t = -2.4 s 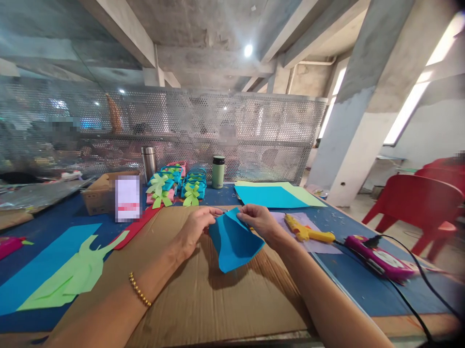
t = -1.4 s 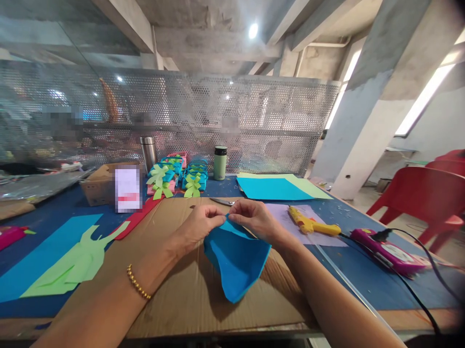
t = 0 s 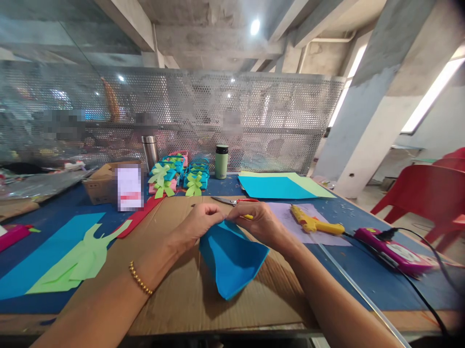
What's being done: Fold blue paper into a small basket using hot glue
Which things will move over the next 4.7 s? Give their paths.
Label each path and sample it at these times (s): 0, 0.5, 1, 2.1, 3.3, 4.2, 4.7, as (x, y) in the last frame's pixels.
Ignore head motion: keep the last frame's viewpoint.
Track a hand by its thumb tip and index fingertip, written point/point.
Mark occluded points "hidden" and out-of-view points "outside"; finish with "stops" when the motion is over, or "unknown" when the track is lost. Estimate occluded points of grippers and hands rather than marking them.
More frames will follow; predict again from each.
folded blue paper basket: (232, 257) (232, 259) (233, 262) (234, 266) (243, 225) (239, 222) (231, 234)
left hand: (231, 216)/(224, 223) (227, 217)/(226, 223) (228, 220)/(227, 226) (232, 220)/(218, 226) (228, 202)/(223, 212) (219, 207)/(217, 209) (222, 200)/(226, 200)
right hand: (233, 218)/(226, 223) (229, 218)/(240, 225) (230, 222)/(238, 228) (230, 223)/(235, 228) (248, 194)/(253, 202) (248, 198)/(250, 203) (239, 206)/(242, 211)

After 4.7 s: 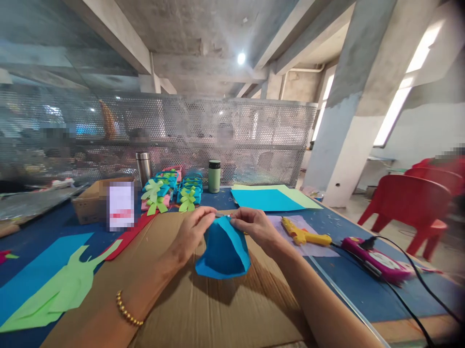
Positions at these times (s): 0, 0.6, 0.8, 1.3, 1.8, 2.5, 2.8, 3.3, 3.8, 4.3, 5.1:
folded blue paper basket: (223, 249) (224, 264) (223, 263) (222, 264) (221, 264) (220, 266) (220, 265) (221, 265) (221, 264) (222, 270) (221, 271)
left hand: (213, 215)/(218, 215) (223, 222)/(221, 227) (223, 224)/(221, 229) (221, 226)/(224, 230) (219, 227)/(226, 229) (220, 225)/(221, 235) (220, 221)/(218, 233) (220, 223)/(211, 238) (221, 224)/(209, 238) (223, 226)/(207, 239) (224, 224)/(214, 236)
right hand: (230, 221)/(233, 225) (228, 223)/(226, 222) (227, 223)/(226, 223) (225, 224)/(222, 227) (224, 224)/(220, 228) (225, 226)/(220, 231) (226, 225)/(220, 230) (224, 223)/(230, 236) stops

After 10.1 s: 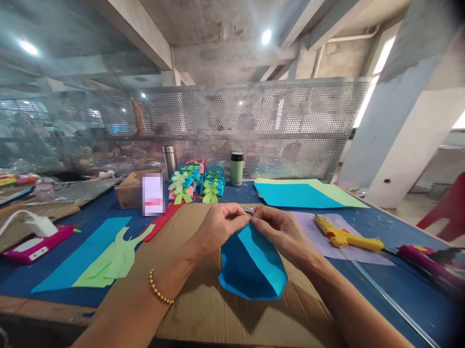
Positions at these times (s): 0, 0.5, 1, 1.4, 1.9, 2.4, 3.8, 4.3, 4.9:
folded blue paper basket: (251, 263) (255, 263) (251, 249) (249, 263) (262, 233) (250, 236) (249, 238) (253, 241) (249, 242)
left hand: (253, 218)/(248, 227) (252, 216)/(248, 226) (247, 202)/(248, 216) (256, 222)/(253, 230) (254, 211)/(249, 212) (246, 214)/(241, 213) (245, 216)/(239, 216) (248, 221)/(246, 218) (247, 218)/(245, 215)
right hand: (253, 217)/(259, 230) (254, 217)/(259, 230) (262, 209)/(267, 223) (254, 216)/(263, 230) (272, 199)/(279, 215) (259, 206)/(266, 218) (258, 213)/(264, 219) (255, 218)/(261, 225) (254, 218)/(264, 227)

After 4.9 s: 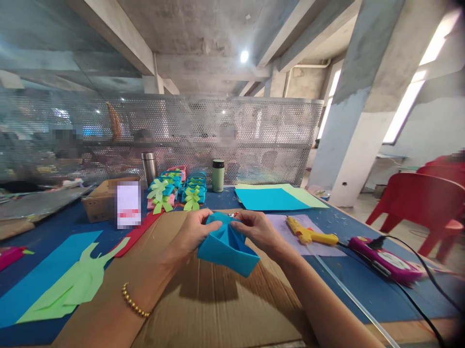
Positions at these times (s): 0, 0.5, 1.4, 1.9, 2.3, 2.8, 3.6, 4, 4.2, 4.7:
left hand: (224, 223)/(223, 220) (228, 223)/(228, 229) (224, 218)/(220, 221) (229, 222)/(225, 225) (229, 223)/(224, 223) (230, 224)/(225, 227) (230, 223)/(226, 227) (229, 221)/(226, 227) (229, 221)/(227, 226) (229, 222)/(233, 221)
right hand: (231, 222)/(240, 230) (231, 221)/(228, 221) (234, 222)/(227, 218) (237, 223)/(226, 218) (235, 218)/(230, 223) (236, 217)/(232, 220) (239, 216)/(230, 218) (237, 217)/(233, 221) (237, 219)/(234, 223) (242, 228)/(234, 227)

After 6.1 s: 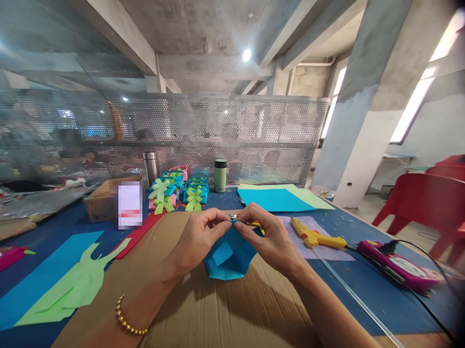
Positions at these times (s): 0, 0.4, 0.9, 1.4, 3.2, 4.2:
folded blue paper basket: (230, 253) (231, 257) (222, 256) (218, 264) (236, 260) (233, 259)
yellow hot glue gun: (313, 237) (313, 237) (313, 237) (313, 237) (293, 229) hidden
right hand: (237, 222)/(241, 231) (238, 221)/(242, 230) (230, 220)/(230, 228) (319, 245)/(318, 236) (305, 242)/(293, 251) unknown

